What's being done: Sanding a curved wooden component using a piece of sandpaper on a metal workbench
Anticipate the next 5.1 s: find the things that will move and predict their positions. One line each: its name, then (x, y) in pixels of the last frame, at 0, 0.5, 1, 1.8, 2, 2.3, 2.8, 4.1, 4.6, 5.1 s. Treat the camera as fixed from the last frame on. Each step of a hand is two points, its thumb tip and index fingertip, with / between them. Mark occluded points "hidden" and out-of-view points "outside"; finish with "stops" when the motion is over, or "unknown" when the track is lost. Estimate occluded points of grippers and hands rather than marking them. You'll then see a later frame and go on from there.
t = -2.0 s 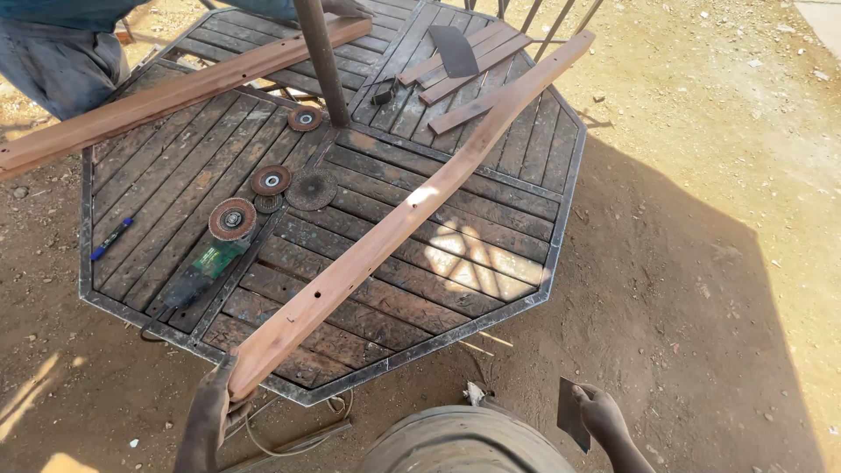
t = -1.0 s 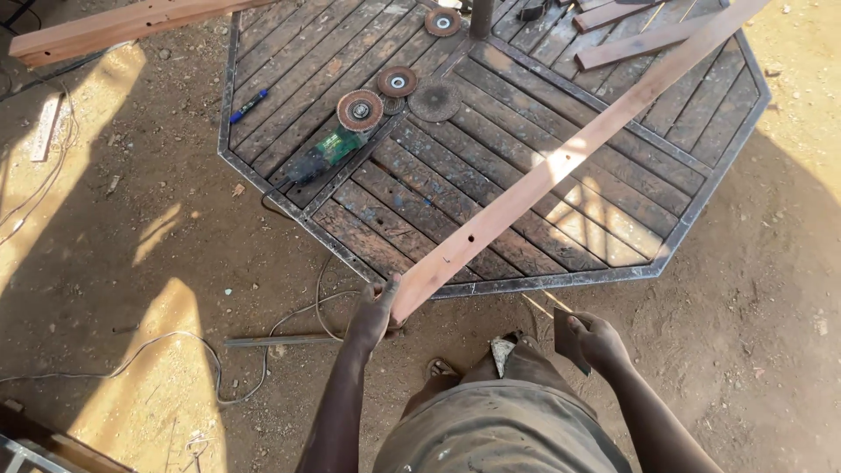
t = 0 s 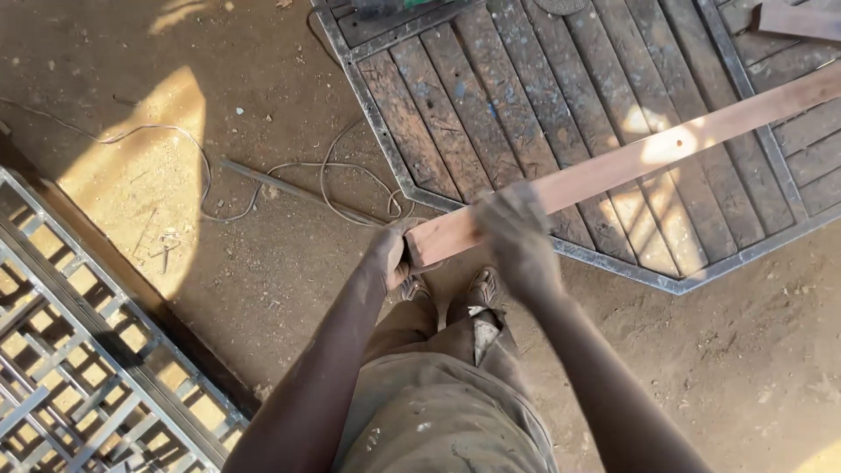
long curved wooden plank: (681, 142) (680, 153) (670, 152) (678, 155) (669, 159) (660, 157) (673, 156) (682, 152) (677, 150) (682, 145)
dark sandpaper piece: (518, 210) (500, 239) (535, 234) (481, 261) (532, 254) (528, 238) (628, 212) (508, 230) (538, 213) (492, 227)
left hand: (422, 217)/(429, 221) (423, 231)/(434, 226) (421, 228)/(432, 227) (419, 235)/(431, 236) (425, 231)/(429, 242) (421, 230)/(426, 237) (415, 216)/(420, 240) (419, 212)/(424, 228) (405, 220)/(424, 232) (415, 223)/(431, 230)
right hand: (487, 233)/(469, 211) (468, 260)/(452, 231) (511, 254)/(500, 227) (454, 297)/(436, 276) (511, 265)/(500, 229) (491, 251)/(494, 221) (673, 206)/(662, 192) (484, 267)/(486, 210) (529, 240)/(512, 200) (462, 241)/(451, 215)

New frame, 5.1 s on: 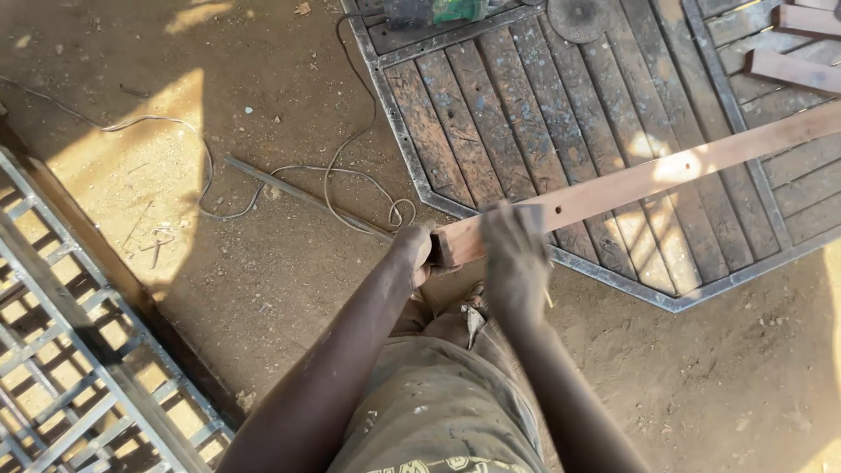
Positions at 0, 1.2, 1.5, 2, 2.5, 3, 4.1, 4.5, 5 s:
long curved wooden plank: (689, 164) (665, 162) (673, 163) (671, 165) (665, 163) (668, 162) (673, 154) (684, 154) (707, 151)
dark sandpaper piece: (518, 226) (499, 232) (474, 237) (481, 237) (480, 236) (486, 232) (518, 234) (501, 249) (535, 224)
left hand: (430, 224)/(445, 232) (422, 219)/(437, 228) (414, 216)/(430, 228) (427, 221)/(440, 233) (427, 218)/(442, 228) (425, 220)/(440, 229) (456, 208)/(448, 228) (462, 219)/(449, 231) (474, 242)/(446, 213)
right hand: (488, 238)/(478, 212) (484, 259)/(466, 226) (461, 270)/(439, 246) (469, 272)/(445, 241) (471, 270)/(450, 243) (476, 262)/(455, 242) (505, 251)/(488, 227) (479, 285)/(465, 249) (509, 257)/(502, 218)

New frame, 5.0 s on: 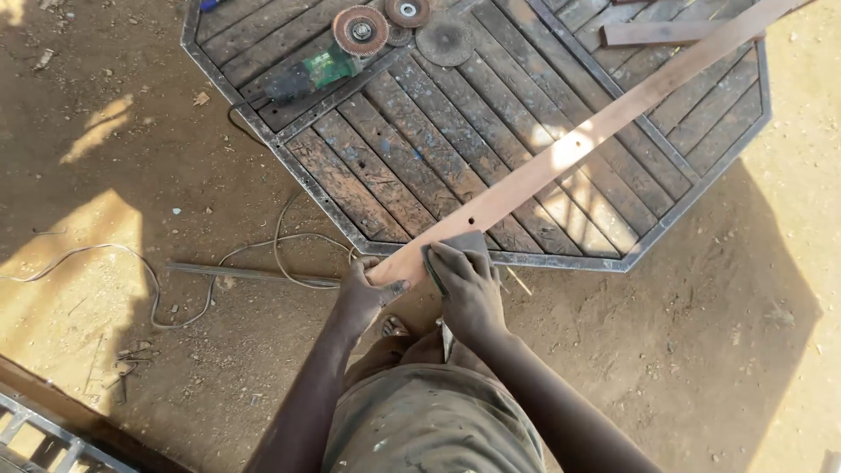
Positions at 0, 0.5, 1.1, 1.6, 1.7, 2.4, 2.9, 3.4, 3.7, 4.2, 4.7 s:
long curved wooden plank: (581, 142) (591, 134) (574, 137) (567, 139) (566, 139) (566, 143) stops
dark sandpaper piece: (459, 252) (472, 217) (546, 214) (631, 113) (622, 120) (538, 177) (532, 174) (537, 168) (621, 121) (601, 146) (640, 102)
left hand: (412, 286)/(379, 264) (417, 266)/(409, 239) (469, 205)/(466, 192) (464, 202)/(456, 188) (465, 203)/(456, 190) (464, 205)/(456, 185) (460, 220)/(451, 188) (460, 210)/(453, 187) (458, 214)/(451, 190) (469, 215)/(453, 185) (461, 218)/(454, 193)
right hand: (446, 290)/(427, 257) (458, 263)/(434, 242) (540, 240)/(528, 227) (611, 124)/(604, 105) (604, 132)/(602, 112) (521, 204)/(508, 188) (523, 211)/(507, 191) (533, 197)/(516, 189) (548, 178)/(535, 153) (588, 165)/(581, 147) (616, 109)/(624, 83)

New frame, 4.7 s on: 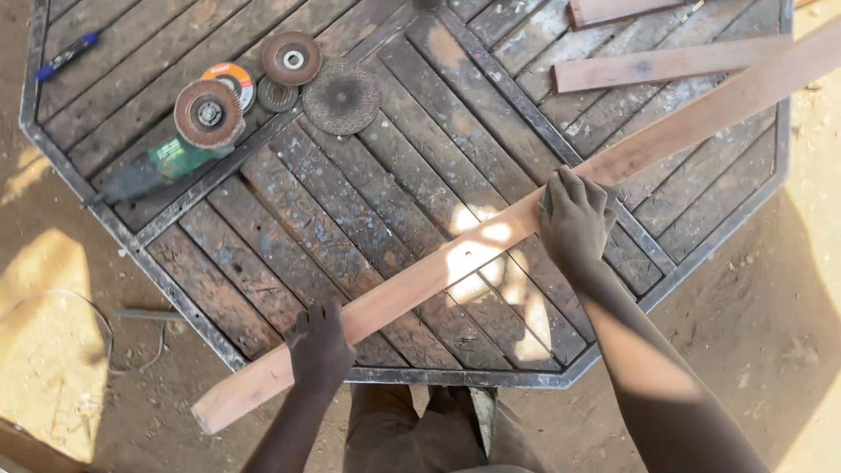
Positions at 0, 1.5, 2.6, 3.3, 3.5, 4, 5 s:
long curved wooden plank: (481, 244) (487, 279) (484, 283) (476, 285) (478, 286) (481, 286) (474, 288)
dark sandpaper piece: (572, 204) (558, 282) (504, 307) (578, 305) (535, 301) (529, 311) (574, 315)
left hand: (345, 344)/(333, 317) (335, 275)/(315, 282) stops
right hand: (541, 209)/(552, 176) (536, 264)/(555, 246) (474, 326)/(463, 323) (557, 314)/(549, 328) (503, 296)/(512, 283) (517, 308)/(512, 294) (544, 323)/(541, 302)

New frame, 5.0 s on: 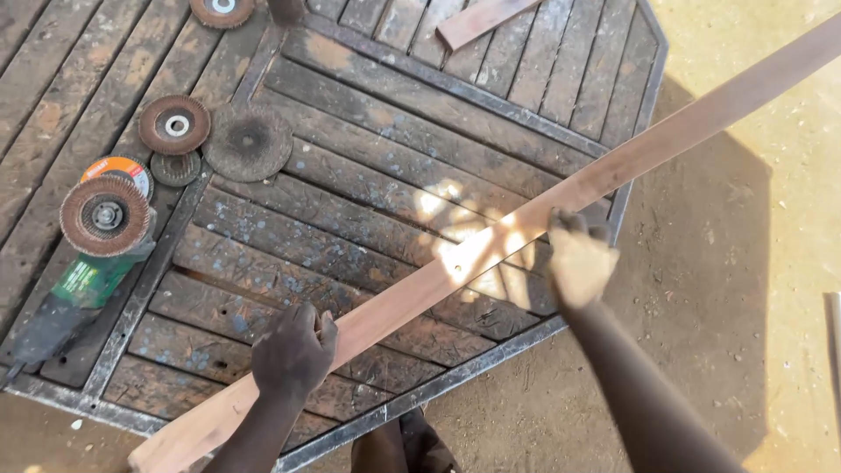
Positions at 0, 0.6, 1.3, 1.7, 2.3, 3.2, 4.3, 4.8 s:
long curved wooden plank: (473, 256) (471, 255) (474, 262) (452, 168) (449, 132) (457, 124) stops
dark sandpaper piece: (578, 233) (557, 223) (495, 279) (485, 171) (467, 122) (452, 165) (472, 259) (472, 259)
left hand: (326, 317)/(314, 332) (333, 314)/(317, 330) (372, 399)/(340, 367) (391, 298)/(357, 279) (393, 243)/(361, 224) (397, 250)/(362, 228) (400, 240)/(355, 229) (390, 240)/(357, 217)
right hand: (554, 255)/(541, 238) (539, 237)/(534, 211) (487, 293)/(480, 290) (468, 175)/(476, 143) (454, 151)/(440, 126) (442, 188)/(461, 158) (442, 199)/(433, 208) (430, 195)/(433, 203)

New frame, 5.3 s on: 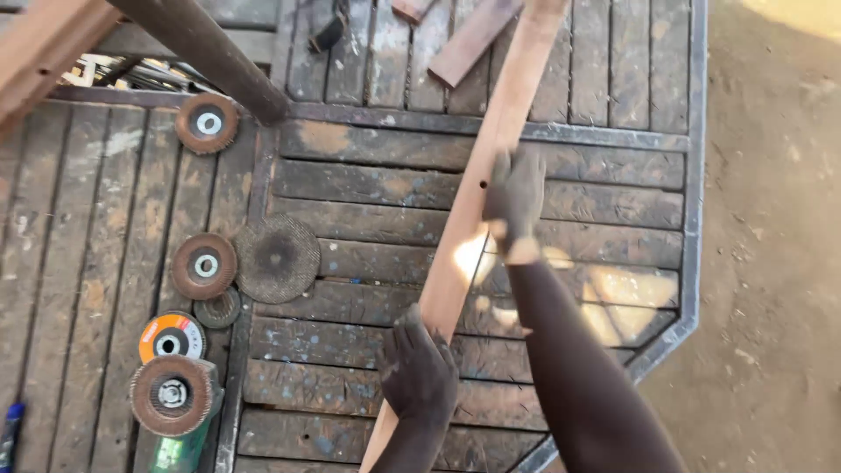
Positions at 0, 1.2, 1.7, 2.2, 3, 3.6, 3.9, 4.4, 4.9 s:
long curved wooden plank: (481, 184) (486, 179) (479, 174) (490, 163) (488, 178) (490, 220) (503, 221) (502, 234) (497, 234)
dark sandpaper piece: hidden (502, 200) (489, 195) (490, 192) (523, 114) (491, 256) (504, 439) (514, 458) (509, 430)
left hand: (435, 339)/(414, 314) (437, 336)/(411, 311) (435, 334)/(411, 311) (436, 333)/(411, 310) (435, 336)/(416, 310) (396, 414)/(402, 392) (456, 468)/(454, 431) outside/(469, 443) (464, 472)/(463, 451)
right hand: (502, 169)/(506, 181) (498, 176)/(504, 198) (483, 177)/(505, 193) (488, 158)/(508, 174) (528, 91)/(531, 105) (483, 232)/(497, 231) (488, 412)/(497, 421) (494, 428)/(524, 423) (499, 413)/(525, 371)

